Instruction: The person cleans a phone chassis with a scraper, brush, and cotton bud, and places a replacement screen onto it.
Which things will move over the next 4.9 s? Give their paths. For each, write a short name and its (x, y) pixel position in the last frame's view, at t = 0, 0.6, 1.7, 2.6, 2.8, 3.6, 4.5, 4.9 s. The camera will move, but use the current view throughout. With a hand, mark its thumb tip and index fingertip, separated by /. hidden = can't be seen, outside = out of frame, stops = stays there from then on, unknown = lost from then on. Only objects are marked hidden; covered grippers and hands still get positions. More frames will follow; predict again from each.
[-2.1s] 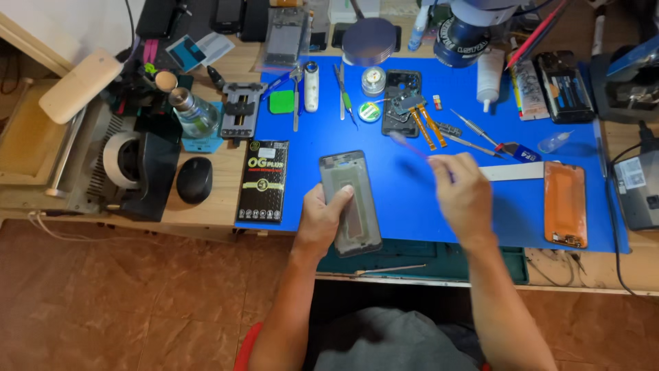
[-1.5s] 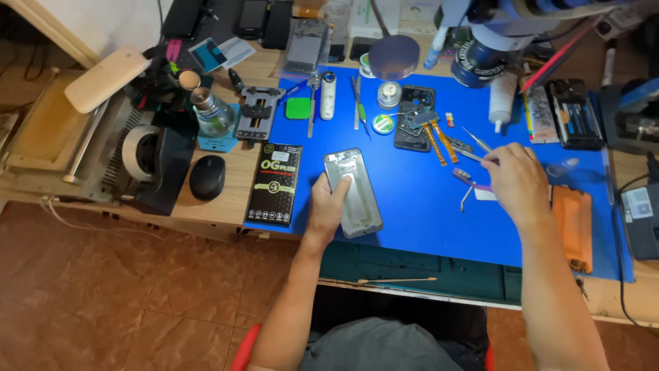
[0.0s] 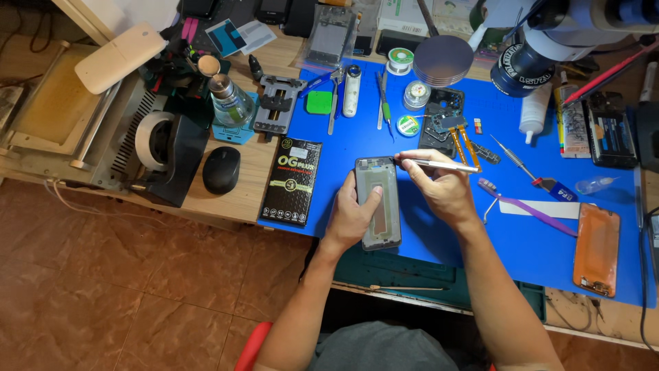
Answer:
gray phone chassis: (378, 203) (378, 204) (377, 203) (385, 185) (384, 186) (383, 186) (384, 198) (360, 184)
silver pen-shaped scraper: (437, 165) (438, 168) (430, 178) (438, 202) (439, 222) (449, 245) (446, 222) (473, 222)
left hand: (381, 188)/(377, 173) (380, 188)/(375, 177) (377, 188)/(374, 176) (386, 171)/(380, 165) (387, 173)/(383, 164) (382, 177)/(375, 162) (382, 198)/(370, 182) (358, 177)/(343, 162)
right hand: (401, 160)/(398, 151) (401, 160)/(399, 154) (399, 163)/(397, 160) (409, 182)/(413, 183) (412, 203)/(416, 204) (421, 224)/(425, 224) (414, 209)/(411, 212) (444, 205)/(446, 213)

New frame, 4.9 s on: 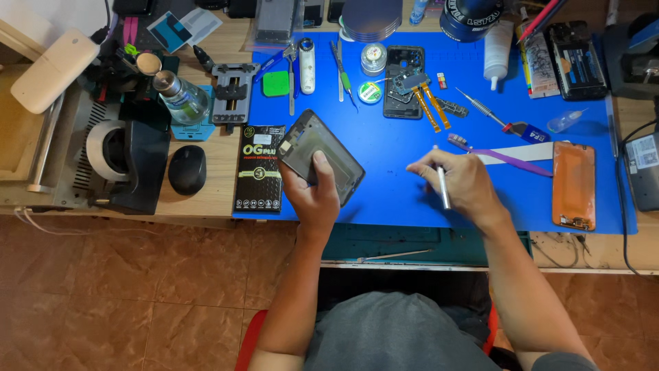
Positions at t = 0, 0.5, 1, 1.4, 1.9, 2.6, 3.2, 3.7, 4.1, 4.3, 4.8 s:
gray phone chassis: (321, 160) (336, 167) (359, 181) (360, 182) (360, 182) (360, 184) (359, 181) (359, 181) (362, 187) stops
silver pen-shaped scraper: (441, 179) (426, 177) (427, 148) (415, 147) (409, 146) (406, 149) (415, 184) (427, 226) (416, 156) (405, 148) (398, 144)
left hand: (317, 153)/(300, 140) (328, 158)/(309, 143) (355, 164)/(325, 125) (357, 166)/(328, 126) (357, 168)/(330, 128) (356, 167)/(332, 127) (353, 166)/(327, 128) (357, 167)/(331, 131) (359, 170)/(339, 127) (360, 173)/(346, 126) (361, 173)/(350, 126)
right hand: (411, 167)/(415, 174) (401, 158)/(397, 166) (398, 141)/(393, 133) (385, 138)/(380, 130) (378, 138)/(375, 130) (378, 142)/(377, 136) (385, 175)/(384, 175) (394, 221)/(396, 220) (380, 151)/(381, 141) (368, 148)/(367, 141) (362, 146)/(361, 141)

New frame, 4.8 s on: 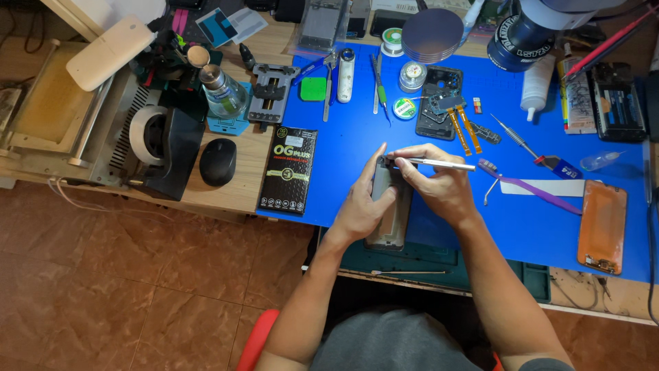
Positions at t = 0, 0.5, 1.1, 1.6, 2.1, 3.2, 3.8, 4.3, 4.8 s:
gray phone chassis: (389, 203) (391, 201) (392, 201) (392, 183) (389, 183) (385, 176) (376, 179) stops
silver pen-shaped scraper: (433, 163) (444, 164) (451, 172) (447, 157) (446, 184) (445, 246) (477, 205) (470, 199) (461, 195)
left hand: (391, 186)/(385, 139) (392, 184)/(389, 144) (390, 185)/(387, 144) (390, 167)/(380, 127) (388, 167)/(378, 127) (382, 164)/(365, 129) (374, 171)/(339, 160) (372, 176)/(339, 169) (374, 176)/(344, 170)
right hand: (397, 160)/(396, 155) (410, 158)/(410, 156) (420, 160)/(425, 161) (418, 142)/(423, 146) (415, 168)/(423, 172) (416, 222)/(419, 225) (451, 184)/(443, 178) (441, 181)/(436, 176) (434, 179)/(432, 175)

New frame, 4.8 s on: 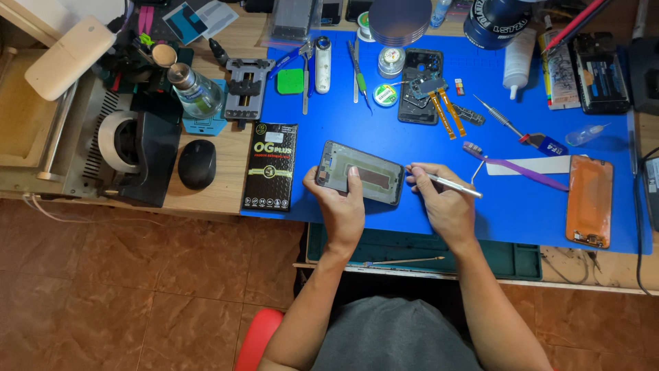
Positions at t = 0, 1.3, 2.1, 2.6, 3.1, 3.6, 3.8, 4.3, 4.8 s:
silver pen-shaped scraper: (445, 182) (441, 183) (441, 176) (445, 183) (441, 176) (441, 190) (441, 192) (442, 201) (445, 207)
right hand: (417, 168)/(415, 164) (413, 171)/(409, 173) (412, 168)/(410, 169) (414, 171)/(409, 171) (413, 166)/(409, 167) (413, 180)/(409, 181) (412, 181)/(409, 182) (412, 191)/(409, 192) (410, 198)/(405, 198)

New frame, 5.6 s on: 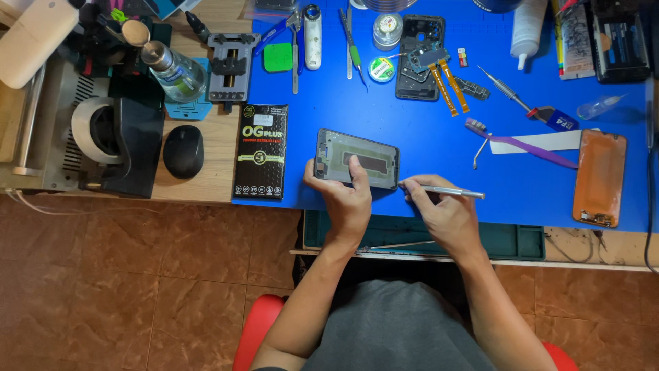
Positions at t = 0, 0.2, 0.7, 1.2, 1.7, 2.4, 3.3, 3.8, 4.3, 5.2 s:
gray phone chassis: (357, 160) (357, 159) (356, 159) (357, 159) (352, 157) (391, 174) (374, 172) stops
silver pen-shaped scraper: (443, 190) (443, 184) (443, 186) (442, 194) (471, 191) (486, 103) (438, 126) (430, 123) (428, 124) (430, 131)
left hand: (358, 162)/(317, 157) (357, 162)/(317, 156) (359, 161)/(317, 156) (358, 162)/(317, 157) (336, 161)/(312, 156) (362, 181)/(361, 154) (374, 152)/(355, 116) stops
right hand: (406, 183)/(402, 185) (412, 176)/(407, 176) (412, 175)/(407, 173) (405, 186)/(402, 186) (433, 171)/(423, 169) (464, 76)/(448, 72) (400, 122)/(398, 115) (395, 121)/(395, 115) (393, 122)/(393, 116) (398, 126)/(401, 123)

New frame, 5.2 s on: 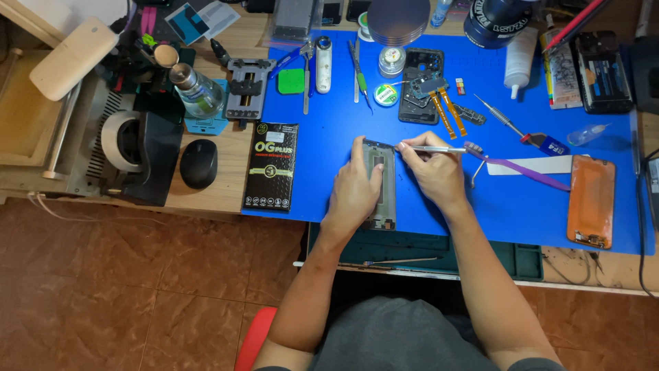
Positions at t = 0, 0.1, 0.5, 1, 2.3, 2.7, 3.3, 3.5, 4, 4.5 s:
silver pen-shaped scraper: (431, 148) (432, 150) (433, 150) (432, 146) (434, 146) (433, 131) (432, 131) (432, 131) (432, 132) (432, 139)
left hand: (381, 166)/(362, 137) (380, 166)/(362, 137) (379, 166)/(362, 137) (379, 166)/(361, 137) (380, 166)/(362, 138) (379, 155)/(361, 126) stops
right hand: (401, 143)/(404, 140) (403, 144)/(405, 143) (404, 147)/(407, 145) (402, 145)/(402, 141) (402, 144)/(404, 141) (403, 129)/(403, 128) (401, 128)/(403, 127) (401, 129)/(402, 127) (402, 132)/(403, 131) (403, 138)/(404, 138)

